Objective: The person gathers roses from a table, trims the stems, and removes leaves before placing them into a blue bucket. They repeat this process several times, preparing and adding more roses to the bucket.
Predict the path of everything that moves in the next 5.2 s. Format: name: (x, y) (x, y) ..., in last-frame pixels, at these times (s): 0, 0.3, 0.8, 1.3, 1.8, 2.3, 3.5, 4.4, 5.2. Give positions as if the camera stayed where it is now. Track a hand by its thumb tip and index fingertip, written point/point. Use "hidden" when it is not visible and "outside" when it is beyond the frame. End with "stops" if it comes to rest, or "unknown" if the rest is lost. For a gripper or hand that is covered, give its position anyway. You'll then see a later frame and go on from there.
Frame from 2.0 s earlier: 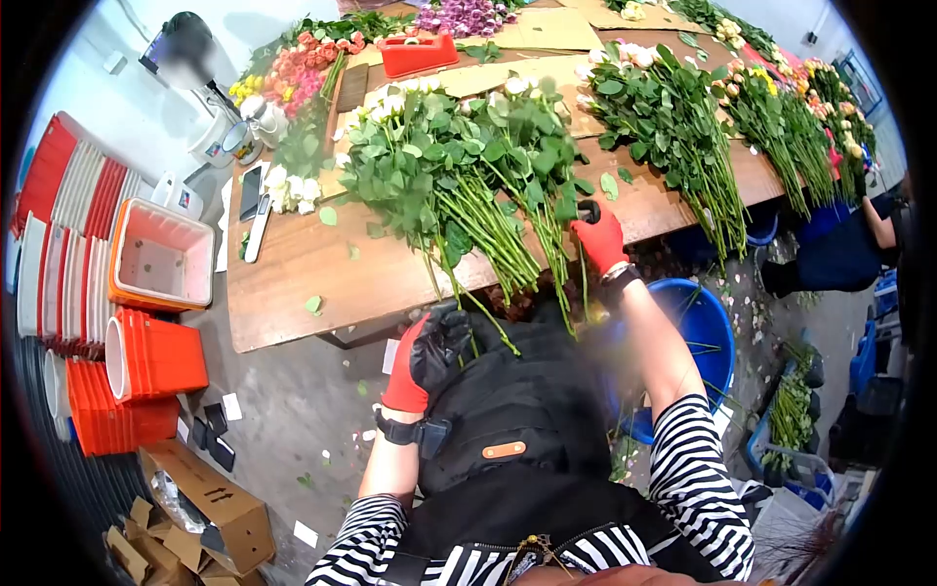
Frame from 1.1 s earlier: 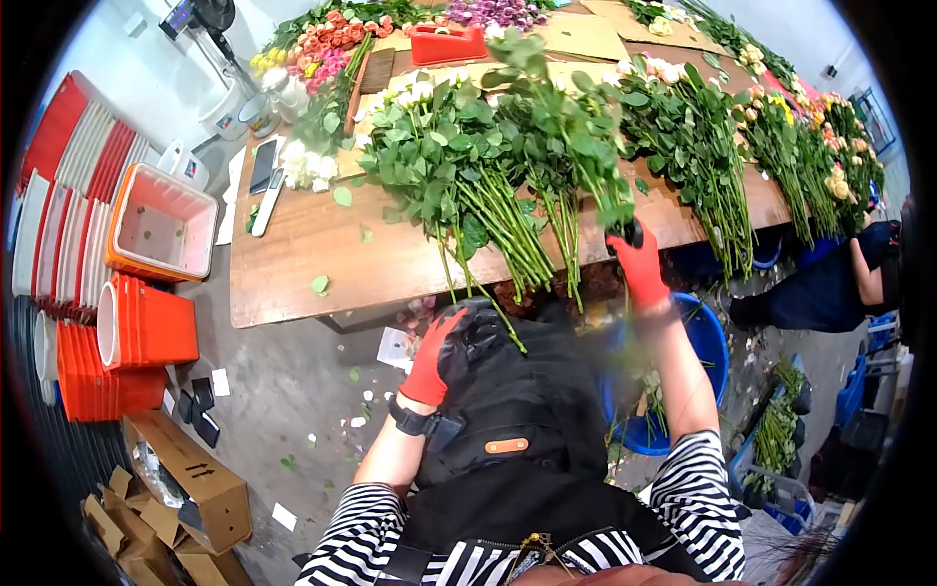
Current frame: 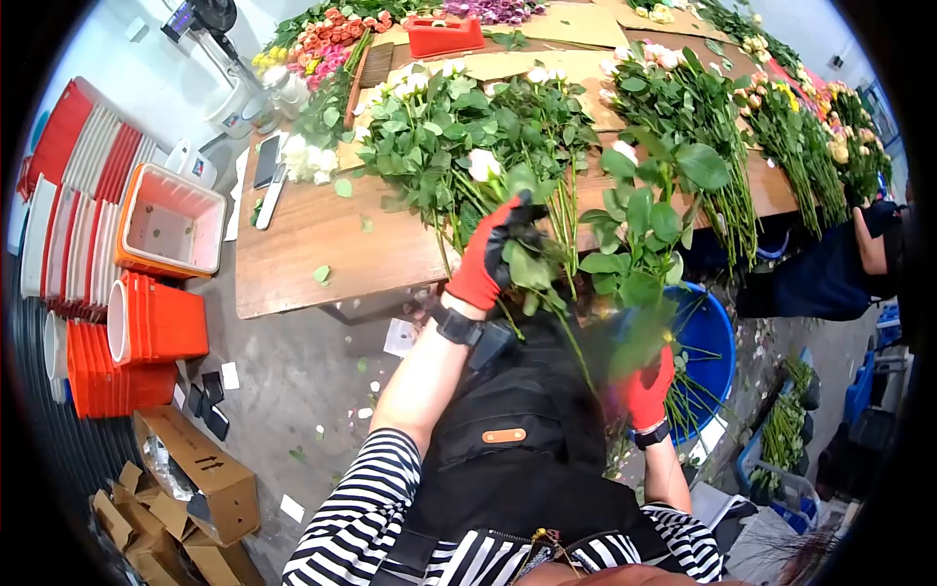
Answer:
bunch of pale peach roses: (578, 234) (575, 237) (546, 243) (520, 248) (498, 277) (491, 270) (487, 255) (561, 291) (603, 346)
leafy rose stem: (647, 234) (625, 233) (642, 263) (647, 365) hidden hidden hidden hidden hidden
pair of peach roses: hidden hidden hidden hidden (561, 129) (569, 133) (599, 155) hidden hidden
left hand: (515, 214)/(527, 192) (557, 270)/(559, 229) (547, 277)/(544, 225) (526, 279)/(520, 236) (447, 267)/(469, 249) (467, 277)/(472, 250) (463, 245)/(475, 216) (558, 352)/(563, 304) (577, 378)/(584, 303)
right hand: (634, 372)/(659, 346) (624, 359)/(634, 338) (652, 366)/(663, 348) (678, 434)/(704, 420) (587, 235)/(604, 216) (602, 203)/(610, 206) (639, 261)/(648, 252) (615, 374)/(623, 356) (598, 374)/(601, 368)

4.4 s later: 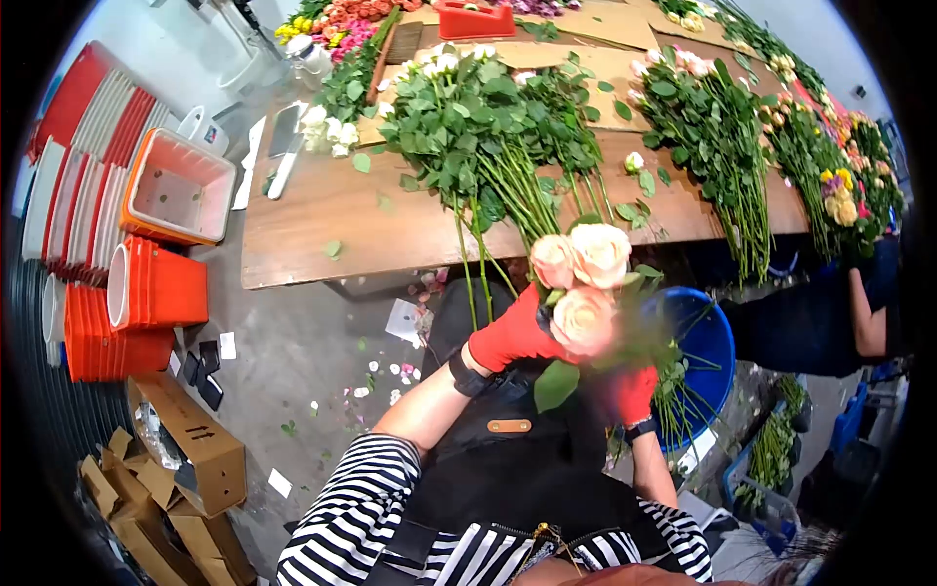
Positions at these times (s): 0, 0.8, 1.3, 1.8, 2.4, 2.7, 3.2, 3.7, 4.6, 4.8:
bunch of pale peach roses: (583, 286) (611, 345) (607, 324) (600, 287) (625, 289) (631, 292) (631, 303) (609, 300) (613, 307) (617, 322)
left hand: (576, 347)/(585, 300) (590, 375)/(602, 301) (598, 350)/(596, 289) (582, 301)/(575, 262) (613, 332)/(621, 278) (602, 324)/(617, 307) (595, 327)/(614, 292) (576, 307)/(602, 299) (585, 347)/(608, 303) (608, 329)/(611, 298)
right hand: (620, 374)/(629, 357) (603, 373)/(605, 367) (602, 381)/(614, 364) (636, 352)/(686, 307) (638, 330)/(663, 265) (667, 313)/(681, 262) (656, 318)/(673, 259) (699, 322)/(727, 282) (730, 321)/(738, 292) (705, 342)/(728, 308)

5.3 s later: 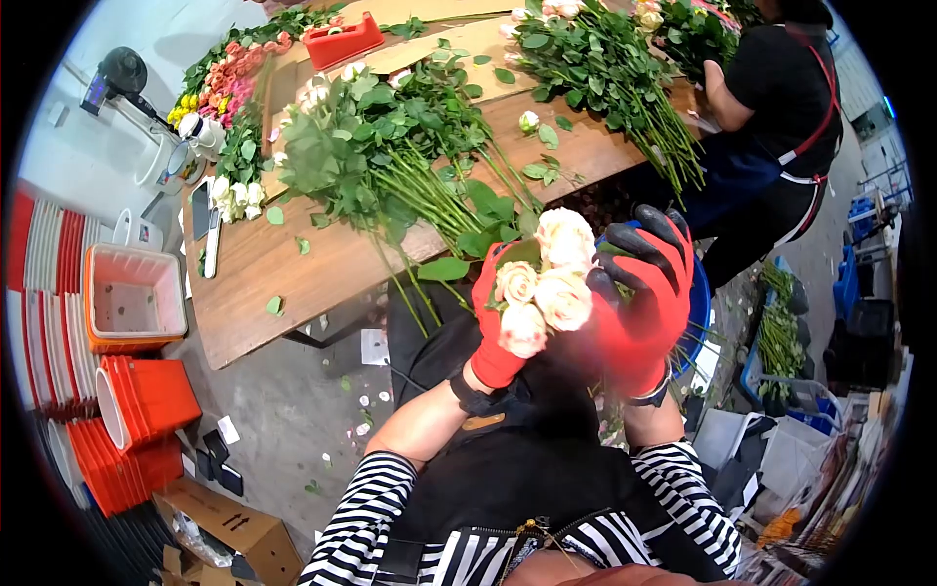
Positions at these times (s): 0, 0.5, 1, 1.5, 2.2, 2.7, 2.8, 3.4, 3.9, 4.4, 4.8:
bunch of pale peach roses: (542, 284) (529, 273) (533, 278) (525, 268) (529, 279) (529, 272) (530, 272) (530, 275) (533, 257) (569, 252) (556, 248)
left hand: (519, 284)/(523, 259) (497, 305)/(521, 277) (510, 270)/(522, 249) (505, 304)/(529, 276) (508, 281)/(518, 263) (521, 308)/(526, 282) (511, 304)/(521, 281) (533, 302)/(516, 268) (534, 304)/(535, 278) (558, 296)/(514, 252) (544, 290)/(520, 256)
right hand: (596, 283)/(614, 259) (623, 270)/(631, 224) (579, 274)/(596, 249) (640, 253)/(654, 218) (589, 272)/(604, 248) (635, 253)/(636, 232) (647, 249)/(660, 221) (589, 274)/(606, 255) (626, 262)/(650, 224) (545, 303)/(594, 234) (571, 306)/(620, 237)

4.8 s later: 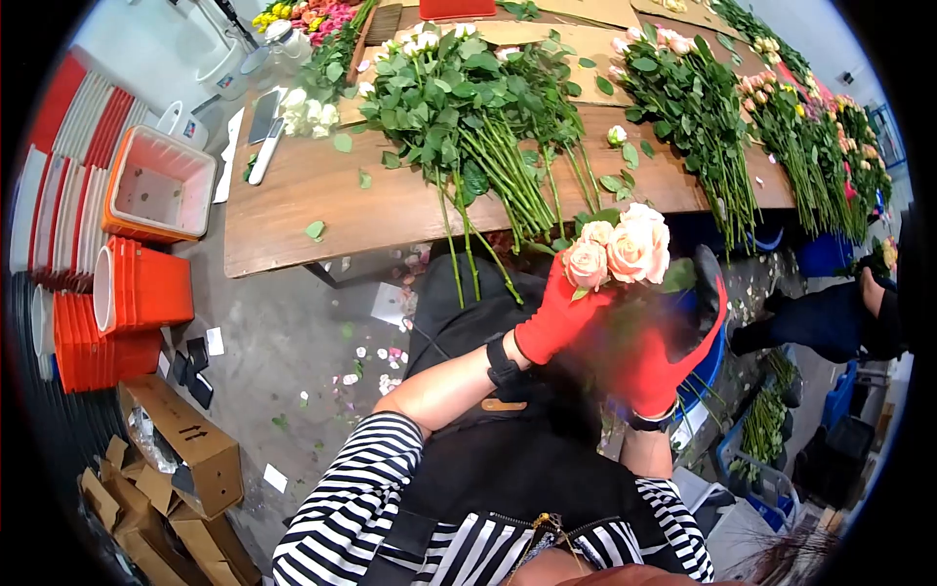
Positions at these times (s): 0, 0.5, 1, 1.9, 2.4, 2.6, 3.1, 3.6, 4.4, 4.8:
bunch of pale peach roses: (618, 261) (555, 232) (540, 223) (611, 203) (635, 166) (744, 101) (693, 94) (693, 94) hidden hidden
bunch of three pink roses: hidden hidden hidden (540, 98) (540, 98) (540, 98) (540, 98) (540, 98) (623, 140) (612, 207)
left hand: (606, 295)/(594, 256) (542, 255)/(532, 208) (541, 250)/(529, 194) (502, 180)/(494, 154) (518, 194)/(527, 174) (504, 234)/(518, 217) (535, 263)/(546, 253) (534, 259)/(547, 248) (501, 254)/(512, 237) (584, 98)/(582, 84)
right hand: (645, 314)/(704, 267) (595, 376)/(618, 307) (576, 386)/(583, 324) (621, 336)/(637, 315) (671, 291)/(685, 271) (762, 215)/(779, 202) (700, 170)/(718, 149) (657, 144)/(680, 124) (646, 238)/(644, 236) (627, 308)/(628, 310)

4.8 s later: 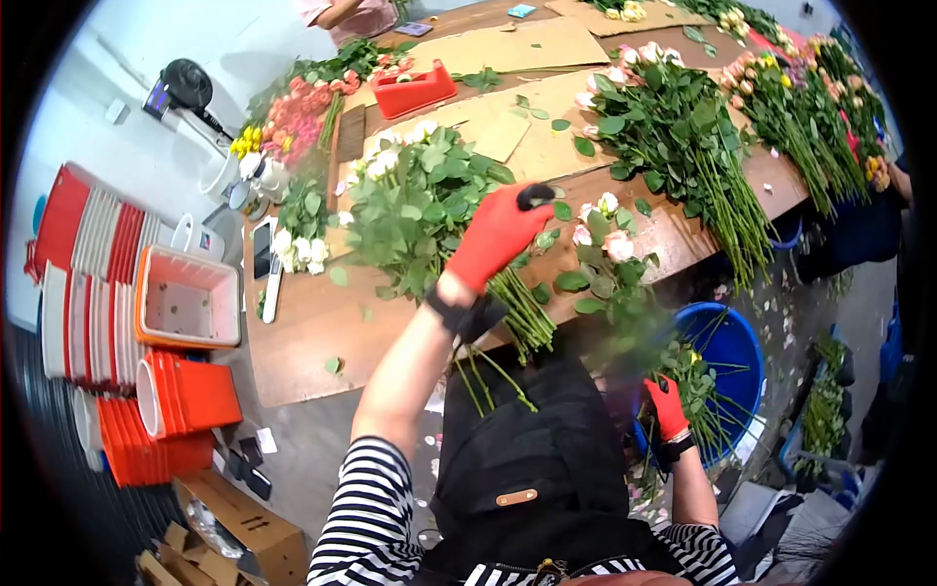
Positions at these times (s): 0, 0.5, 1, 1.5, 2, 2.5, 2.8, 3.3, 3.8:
bunch of three pink roses: (618, 278) (678, 285) (693, 289) (640, 310) (546, 333) (516, 350) (539, 361) (557, 357) (576, 375)
left hand: (547, 213)/(543, 190) (563, 161)/(527, 138) (611, 264)/(585, 228) (581, 344)/(589, 311) (482, 391)/(466, 358) (463, 374)/(431, 343) (482, 401)/(474, 366) (502, 402)/(484, 363) (554, 443)/(520, 374)
right hand: (649, 382)/(650, 384) (666, 393)/(676, 386) (670, 412)/(675, 403) (639, 439)/(641, 422) (618, 436)/(621, 415) (612, 432)/(617, 407) (622, 431)/(627, 410) (648, 427)/(658, 406) (625, 423)/(631, 410)

